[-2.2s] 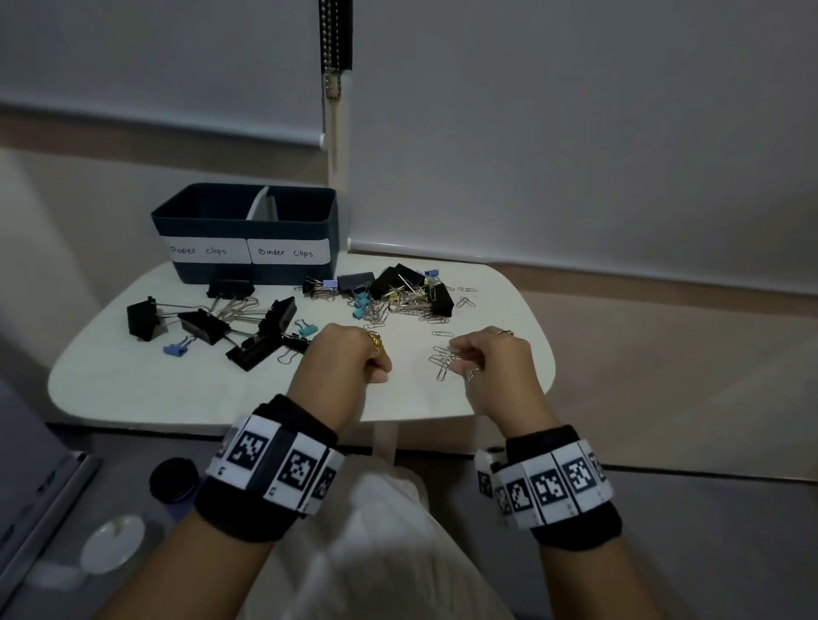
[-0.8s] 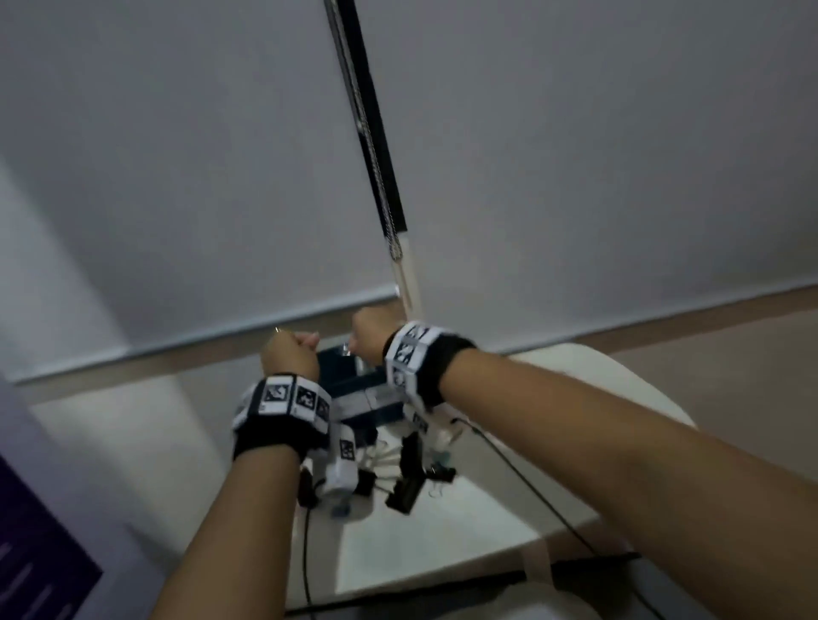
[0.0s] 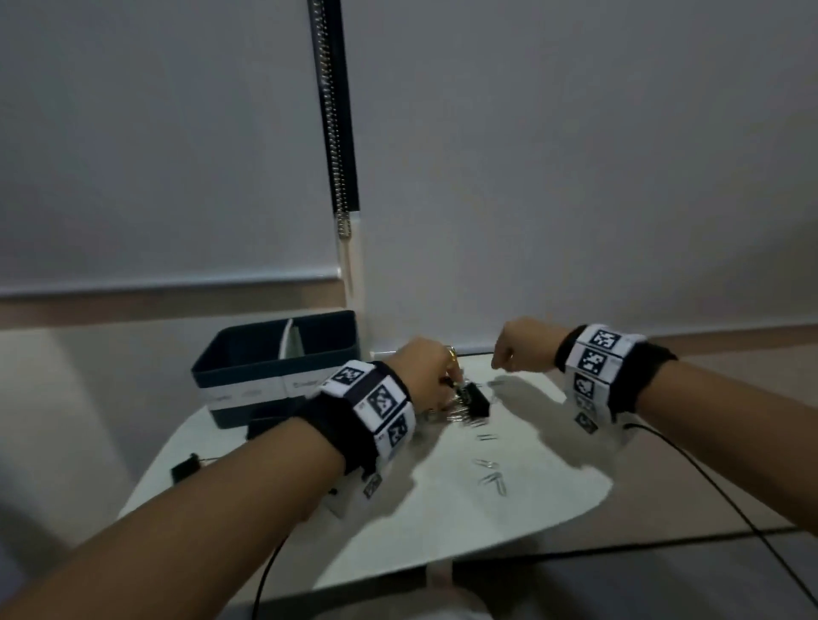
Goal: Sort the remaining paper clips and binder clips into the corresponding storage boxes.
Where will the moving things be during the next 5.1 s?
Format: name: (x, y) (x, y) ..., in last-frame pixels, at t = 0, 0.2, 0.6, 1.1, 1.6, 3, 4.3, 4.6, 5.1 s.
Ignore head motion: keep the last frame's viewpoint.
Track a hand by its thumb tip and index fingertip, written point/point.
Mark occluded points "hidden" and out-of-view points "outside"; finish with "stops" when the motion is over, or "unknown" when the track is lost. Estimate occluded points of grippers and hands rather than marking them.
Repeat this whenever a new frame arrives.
large black binder clip: (476, 401) (481, 398) (478, 380) (431, 362) (451, 384) (458, 406) stops
left hand: (451, 386)/(458, 378) (493, 410)/(477, 373) (498, 398)/(487, 363) (443, 368)/(446, 355) (471, 391)/(466, 379) (439, 416)/(436, 429) (487, 483)/(474, 460) (458, 494)/(485, 428) (445, 480)/(454, 487)
right hand: (506, 363)/(494, 363) (517, 395)/(508, 395) (531, 403)/(538, 417) (502, 412)/(469, 418) (502, 436)/(483, 433) (488, 403)/(491, 408) (531, 475)/(529, 469) (511, 469)/(534, 462) (515, 490)/(514, 494)

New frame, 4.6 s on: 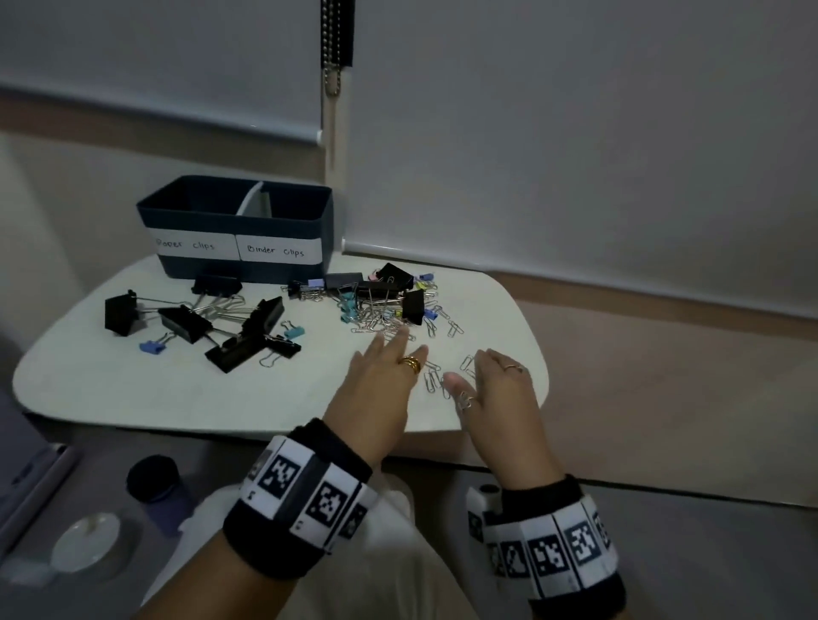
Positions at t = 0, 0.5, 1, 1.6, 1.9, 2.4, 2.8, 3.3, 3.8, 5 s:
small bunch of silver paper clips: (435, 380) (427, 377) (423, 366) (453, 370) (439, 367) (399, 358) (386, 374) (374, 364) (182, 198) hidden
left hand: (385, 384)/(430, 331) (375, 368)/(385, 378) (383, 371)/(371, 351) (375, 372)/(361, 373) (328, 310)/(326, 309) (246, 200)/(234, 193) (235, 203)/(230, 208) (174, 226)/(208, 201) (146, 239)/(163, 195) (371, 375)/(375, 370)
right hand: (441, 371)/(471, 374) (444, 394)/(441, 396) (454, 365)/(431, 351) (480, 368)/(467, 364) (458, 370)/(463, 371) (426, 363)/(414, 366) (419, 369)/(399, 374) (411, 366)/(393, 373) (214, 199)/(224, 205) (397, 372)/(401, 367)

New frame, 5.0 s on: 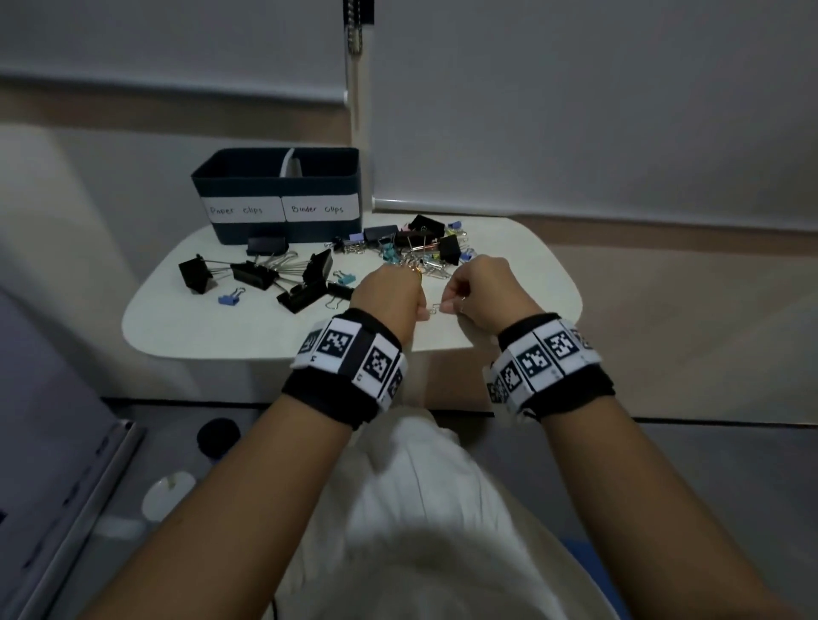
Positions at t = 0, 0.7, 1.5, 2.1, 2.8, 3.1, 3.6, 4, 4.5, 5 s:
large black binder clip: (449, 249) (449, 249) (449, 249) (449, 249) (449, 249) (449, 249) (449, 249) (449, 249) (449, 247) (461, 216)
large black binder clip: (412, 239) (412, 239) (412, 239) (412, 239) (412, 239) (412, 239) (412, 239) (412, 239) (405, 220) (397, 199)
silver paper clips: hidden hidden (417, 258) (447, 276) (416, 239) (342, 213) (230, 173) hidden hidden hidden
silver paper clip: (483, 268) (483, 268) (483, 268) (486, 272) (379, 227) (330, 207) (246, 172) hidden hidden hidden
left hand: (422, 307)/(424, 304) (224, 139)/(213, 154) (385, 221)/(393, 219) (447, 260)/(445, 259) (413, 223)/(415, 231) (280, 129)/(279, 148) (232, 155)/(226, 157) (341, 199)/(350, 186) (433, 248)/(420, 233) (401, 204)/(410, 171)
right hand: (444, 304)/(446, 301) (279, 136)/(295, 140) (462, 219)/(456, 219) (481, 271)/(483, 265) (470, 261)/(486, 257) (456, 256)/(471, 255) (248, 167)/(249, 164) (399, 192)/(394, 188) (450, 261)/(452, 247) (469, 228)/(458, 200)

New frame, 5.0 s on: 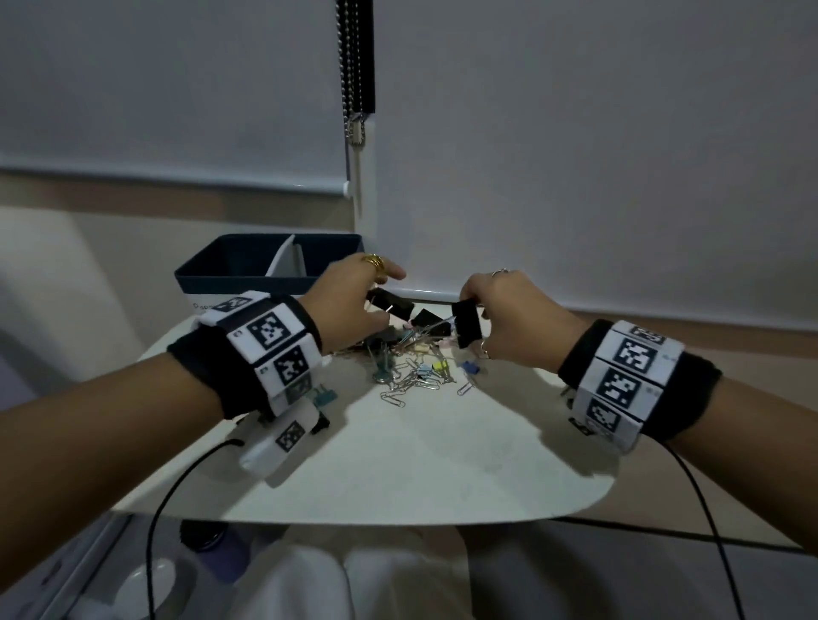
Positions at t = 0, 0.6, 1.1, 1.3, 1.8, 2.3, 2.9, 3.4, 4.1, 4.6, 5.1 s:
large black binder clip: (467, 322) (318, 355) stops
large black binder clip: (390, 304) (250, 357) stops
small blue binder clip: (469, 368) hidden hidden hidden (444, 394) (434, 403) stops
silver paper clips: hidden hidden hidden (398, 429) (414, 441) (428, 452) (431, 453) (433, 455) hidden hidden hidden
silver paper clip: (464, 389) (464, 389) (464, 389) (464, 389) (464, 389) (453, 400) (453, 395) (452, 398) (358, 315) (298, 261) hidden
left hand: (391, 313)/(405, 274) (250, 361)/(259, 341) (271, 412)/(290, 385) (379, 423)/(385, 397) (405, 443)/(433, 418) (403, 435)/(407, 424) (399, 438)/(405, 430) (416, 439)/(424, 432) (197, 234)/(203, 246) (225, 258)/(233, 249) (393, 337)/(406, 334)
right hand: (474, 341)/(462, 305) (292, 374)/(325, 349) (442, 410)/(422, 416) (466, 411)/(446, 419) (454, 412)/(448, 396) (454, 414)/(456, 399) (474, 402)/(454, 409) (468, 415)/(456, 431) (292, 229)/(292, 243) (268, 243)/(269, 246) (476, 338)/(468, 333)

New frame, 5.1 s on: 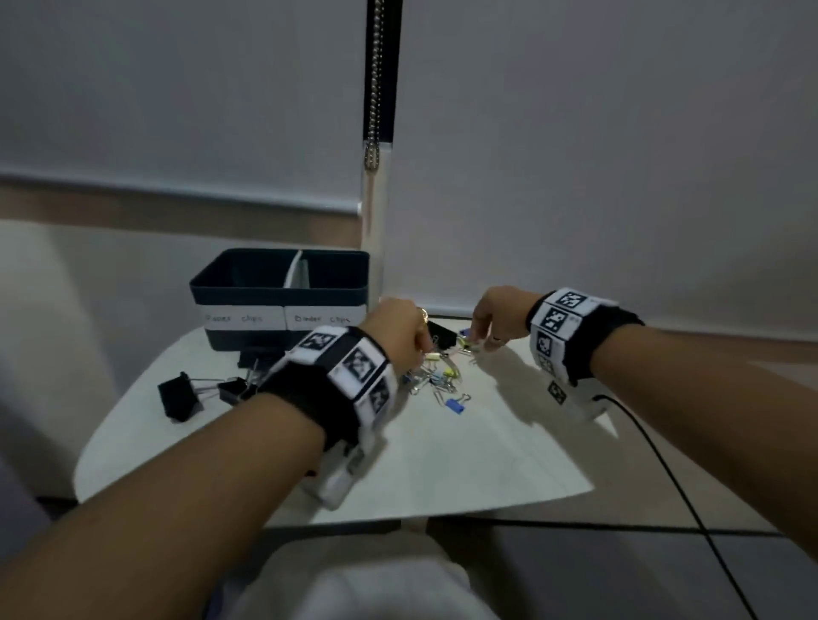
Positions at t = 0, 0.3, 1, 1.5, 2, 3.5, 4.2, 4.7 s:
small pale blue binder clip: (437, 380) (437, 380) (437, 380) hidden hidden hidden (421, 412) (385, 429)
left hand: (419, 344)/(428, 341) (429, 363)/(436, 353) (432, 395)/(425, 382) (432, 385)/(418, 384) (311, 270)/(306, 282) (491, 453)/(467, 450) (393, 466)/(389, 463) (417, 453)/(411, 438)
right hand: (488, 345)/(478, 341) (483, 357)/(473, 353) (476, 361)/(474, 355) (468, 363)/(482, 357) (403, 270)/(407, 277) (455, 379)/(442, 379) (433, 418)/(425, 411) (452, 401)/(408, 399)

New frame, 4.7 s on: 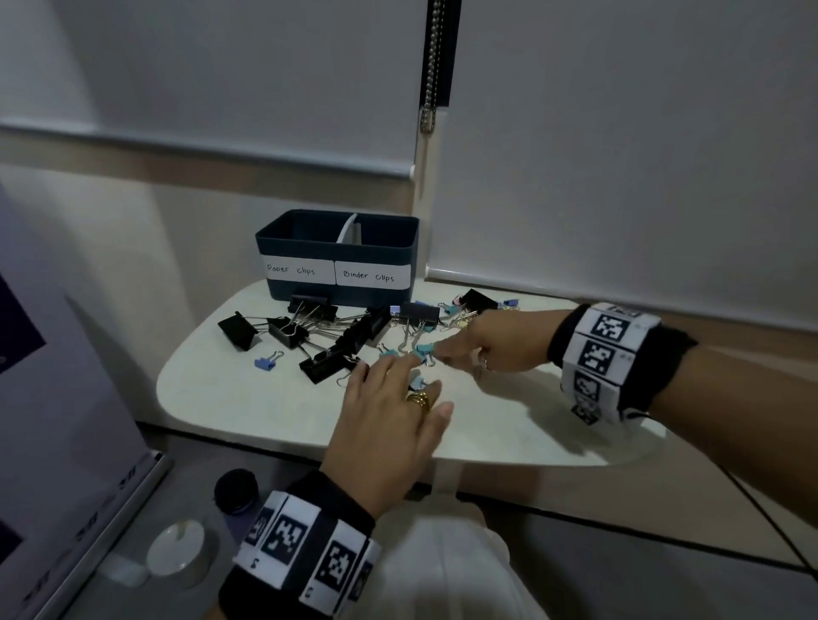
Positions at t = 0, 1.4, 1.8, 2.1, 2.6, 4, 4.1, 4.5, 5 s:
silver paper clip: hidden (500, 358) (511, 359) (500, 352) (513, 374) (330, 220) (318, 210) hidden hidden
left hand: (441, 397)/(440, 390) (486, 385)/(485, 363) (500, 394)/(493, 384) (508, 389)/(491, 381) (366, 257)/(350, 265) (288, 269)/(296, 225) (290, 274)/(295, 225) (331, 287)/(358, 244) (355, 379)/(368, 341)
right hand: (485, 362)/(442, 357) (520, 352)/(506, 350) (535, 349)/(515, 358) (512, 350)/(501, 352) (506, 358)/(493, 359) (360, 216)/(361, 227) (321, 211)/(327, 216) (385, 226)/(385, 231) (426, 316)/(401, 303)

